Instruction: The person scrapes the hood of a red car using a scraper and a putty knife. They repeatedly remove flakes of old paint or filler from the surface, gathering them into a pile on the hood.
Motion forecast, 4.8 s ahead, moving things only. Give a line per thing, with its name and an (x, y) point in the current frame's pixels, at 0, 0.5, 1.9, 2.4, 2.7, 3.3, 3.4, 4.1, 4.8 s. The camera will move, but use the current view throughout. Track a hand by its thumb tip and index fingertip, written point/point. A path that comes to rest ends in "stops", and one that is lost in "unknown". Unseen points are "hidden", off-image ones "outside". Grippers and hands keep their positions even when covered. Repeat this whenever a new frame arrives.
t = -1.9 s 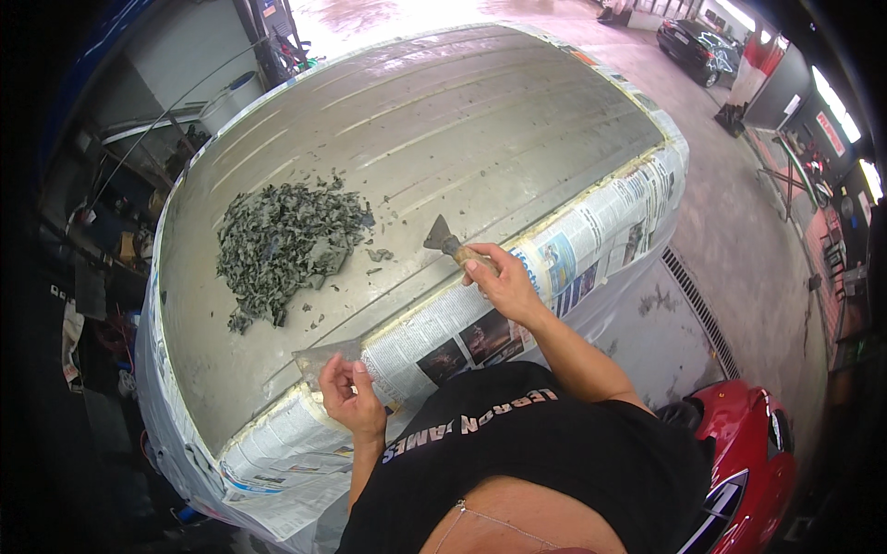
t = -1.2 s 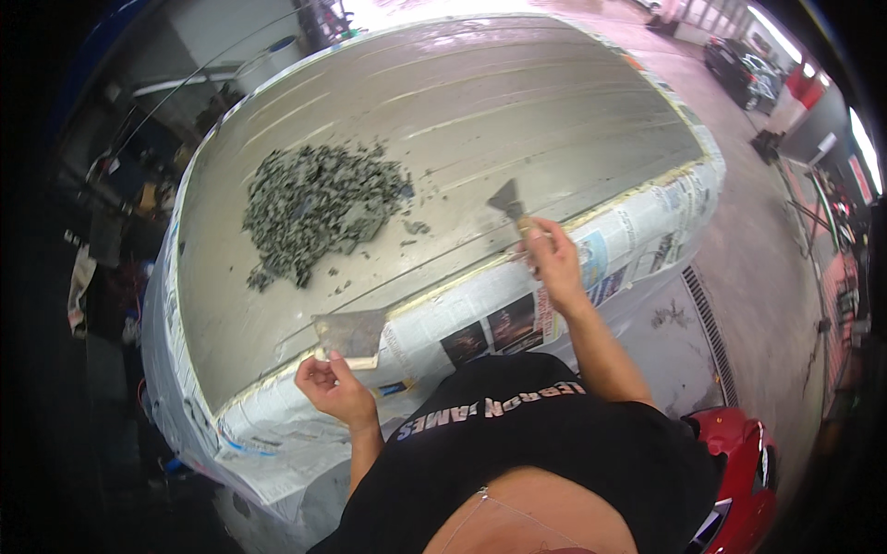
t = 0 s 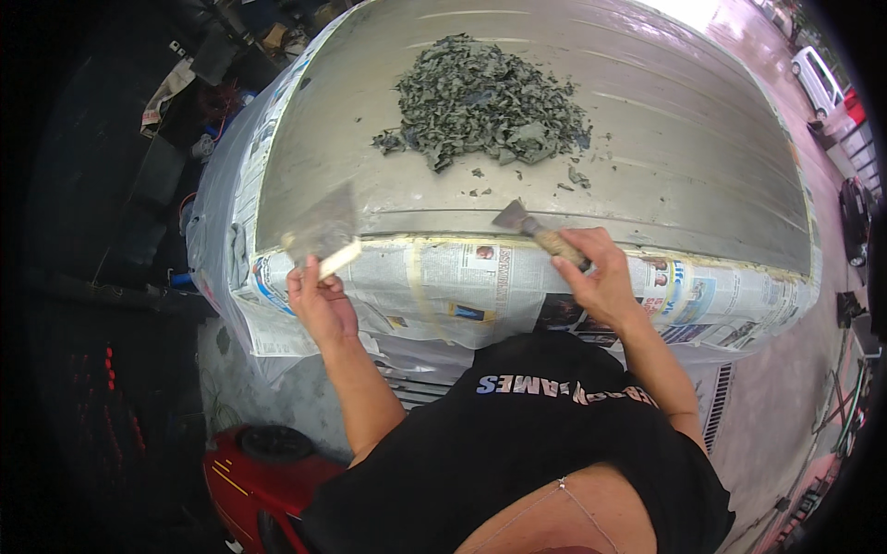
narrow scraper with wooden handle: (542, 235) (434, 215) (424, 227) stops
wide putty knife with white grip: (326, 233) (304, 257) (714, 258) (676, 189) (711, 221) (701, 180) (672, 177) (620, 163) (638, 178)
left hand: (310, 259)/(304, 267) (299, 282)/(297, 292) (513, 266)/(503, 242) (487, 264)/(476, 247) (501, 265)/(495, 249) stops
right hand: (561, 262)/(566, 233) (435, 250)/(433, 223) (727, 257)/(726, 253) (690, 185)/(687, 185) (725, 217)/(723, 218) (709, 169)/(707, 171) (688, 162)/(688, 163) (632, 145)/(634, 144) (643, 156)/(646, 153)

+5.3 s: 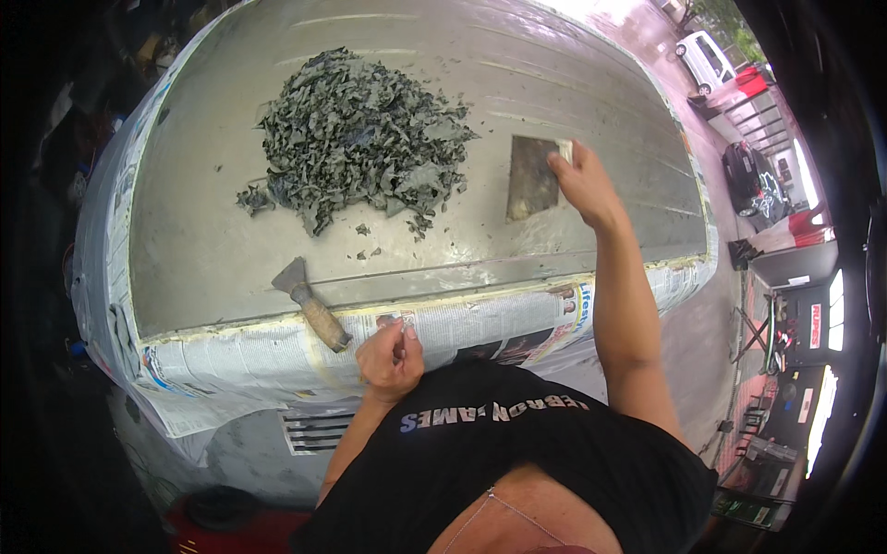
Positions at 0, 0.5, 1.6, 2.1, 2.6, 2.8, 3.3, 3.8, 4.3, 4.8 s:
wide putty knife with white grip: (536, 176) (560, 199) (535, 177) (637, 199) (606, 163) (635, 175) (637, 146) (543, 136) (659, 172) (673, 170)
left hand: (409, 329)/(399, 319) (401, 327)/(392, 317) (391, 329)/(382, 320) (389, 324)/(380, 316) (384, 324)/(373, 316) (384, 325)/(374, 318) (377, 329)/(366, 320) (425, 319)/(419, 302) (489, 312)/(476, 312) (474, 317)/(461, 321)
right hand: (553, 156)/(554, 149) (575, 193)/(574, 188) (562, 163)/(558, 143) (643, 185)/(640, 181) (615, 158)/(615, 152) (640, 171)/(641, 170) (643, 143)/(645, 142) (569, 129)/(572, 123) (667, 176)/(669, 173) (681, 166)/(684, 163)

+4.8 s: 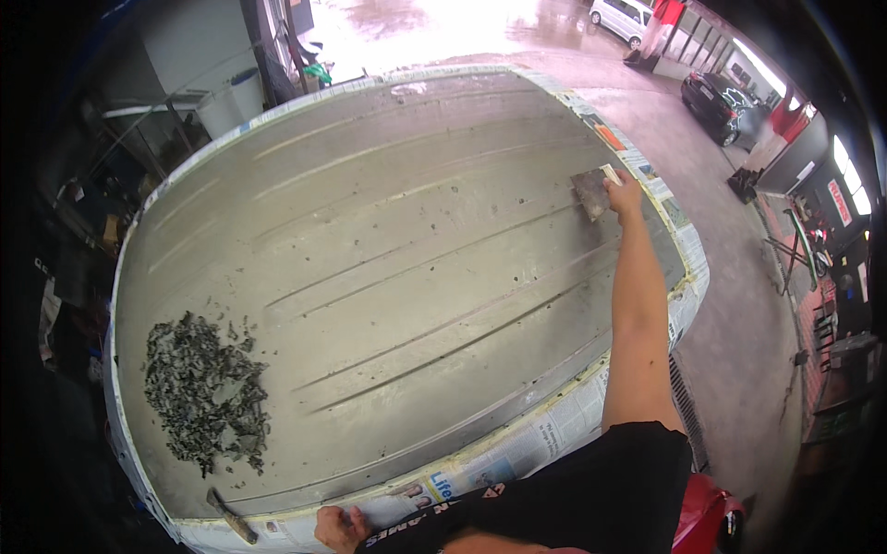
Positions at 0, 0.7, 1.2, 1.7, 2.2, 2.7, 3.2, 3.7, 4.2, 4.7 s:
wide putty knife with white grip: (595, 191) (557, 166) (451, 205) (445, 196) (432, 174) (391, 197) (467, 185) (482, 181) (354, 277) (552, 167)
left hand: (352, 508)/(342, 513) (347, 520)/(346, 524) (355, 521)/(344, 525) (360, 522)/(342, 523) (365, 518)/(345, 518) (367, 518)/(349, 519) (364, 515)/(348, 516) (360, 514)/(344, 515) (352, 513)/(339, 516) (338, 521)/(335, 525)
right hand: (602, 181)/(606, 172) (565, 157)/(560, 146) (458, 185)/(446, 175) (448, 175)/(437, 166) (434, 159)/(424, 151) (390, 184)/(380, 177) (466, 172)/(456, 163) (488, 168)/(479, 158) (385, 261)/(381, 240) (558, 158)/(545, 150)

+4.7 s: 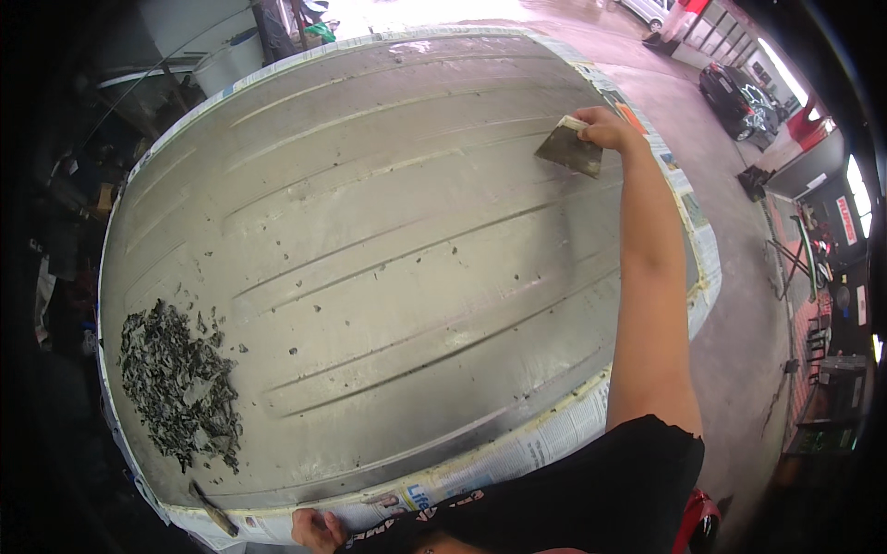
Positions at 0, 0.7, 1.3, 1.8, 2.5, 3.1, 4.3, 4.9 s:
wide putty knife with white grip: (571, 147) (533, 189) (642, 206) (665, 221) (682, 243) (683, 262) (595, 273) (582, 270)
right hand: (579, 138)/(565, 127) (557, 187)/(563, 163) (649, 203)/(655, 201) (671, 213)/(678, 208) (688, 238)/(695, 230) (688, 259)/(692, 256) (627, 255)/(634, 238) (613, 242)/(622, 227)

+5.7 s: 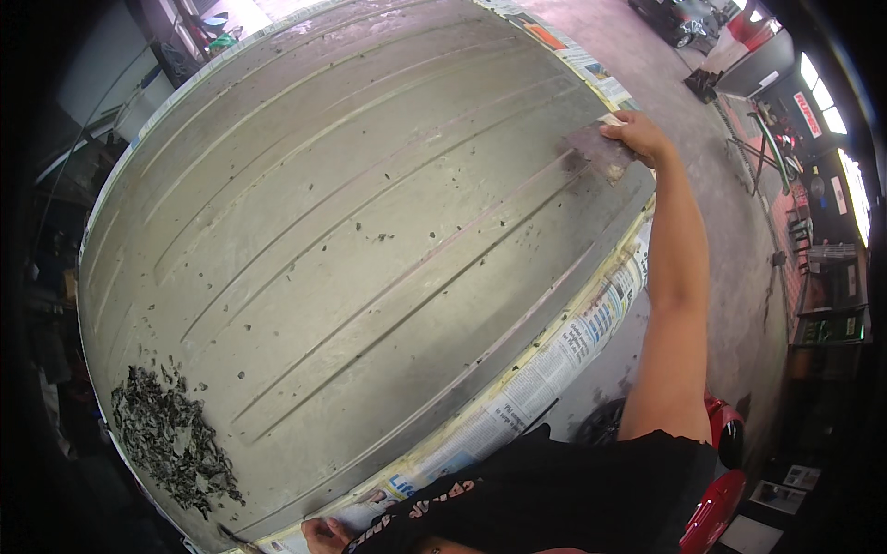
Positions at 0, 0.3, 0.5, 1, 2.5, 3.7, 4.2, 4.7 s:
wide putty knife with white grip: (600, 148) (521, 200) (541, 146) (447, 214) (446, 207) (480, 184) (441, 235) (577, 208)
right hand: (601, 136)/(599, 132) (533, 163)/(534, 153) (545, 129)/(550, 122) (468, 189)/(483, 164) (436, 187)/(413, 180) (473, 167)/(452, 162) (463, 223)/(459, 204) (589, 206)/(593, 200)

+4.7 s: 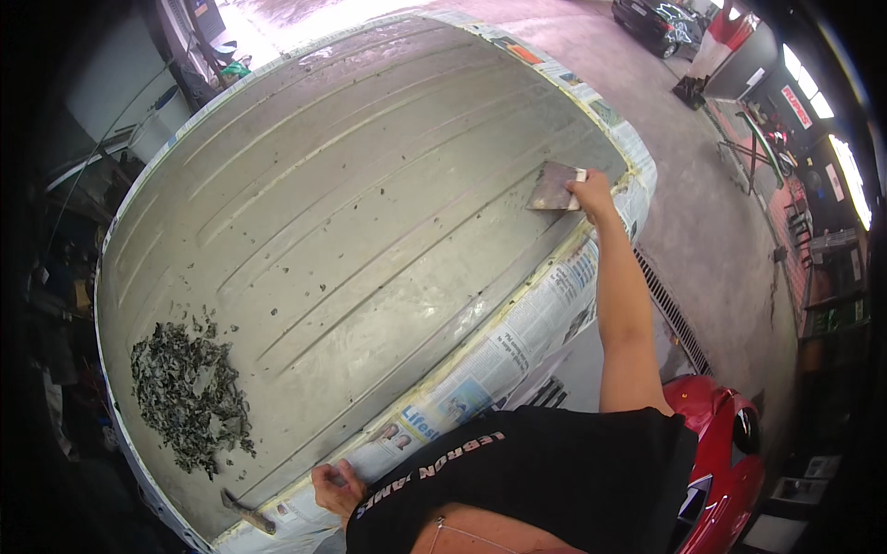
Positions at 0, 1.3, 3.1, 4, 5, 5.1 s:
wide putty knife with white grip: (557, 187) (444, 244) (415, 182) (310, 206) (327, 214) (288, 264)
left hand: (338, 462)/(327, 470) (351, 457)/(337, 466) (346, 472)/(329, 482) (343, 471)/(329, 479) (354, 468)/(341, 480) (353, 469)/(342, 482)
right hand: (567, 184)/(570, 180) (463, 233)/(476, 226) (418, 171)/(406, 160) (306, 199)/(298, 189) (324, 200)/(318, 195) (280, 249)/(278, 242)

